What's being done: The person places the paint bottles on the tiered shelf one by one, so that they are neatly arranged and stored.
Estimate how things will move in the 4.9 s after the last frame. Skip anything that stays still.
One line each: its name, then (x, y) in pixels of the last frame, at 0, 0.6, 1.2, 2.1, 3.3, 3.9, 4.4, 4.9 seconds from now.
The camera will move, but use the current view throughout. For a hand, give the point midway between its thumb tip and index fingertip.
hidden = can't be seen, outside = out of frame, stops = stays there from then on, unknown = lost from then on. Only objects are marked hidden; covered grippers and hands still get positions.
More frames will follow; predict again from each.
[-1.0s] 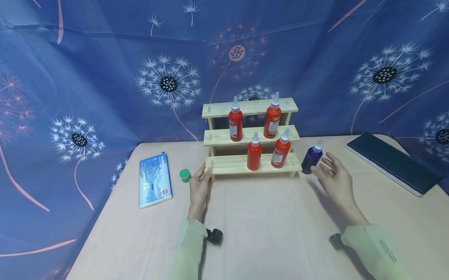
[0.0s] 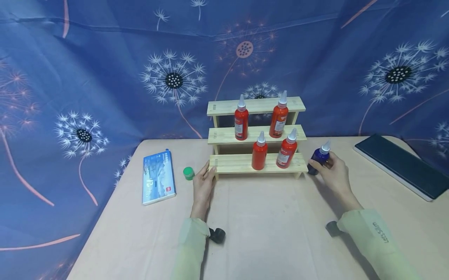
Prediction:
blue paint bottle: (319, 159) (323, 165) (304, 177) (261, 178) (236, 157) (233, 154) stops
right hand: (322, 156) (325, 162) (305, 173) (260, 178) (236, 156) (233, 151) stops

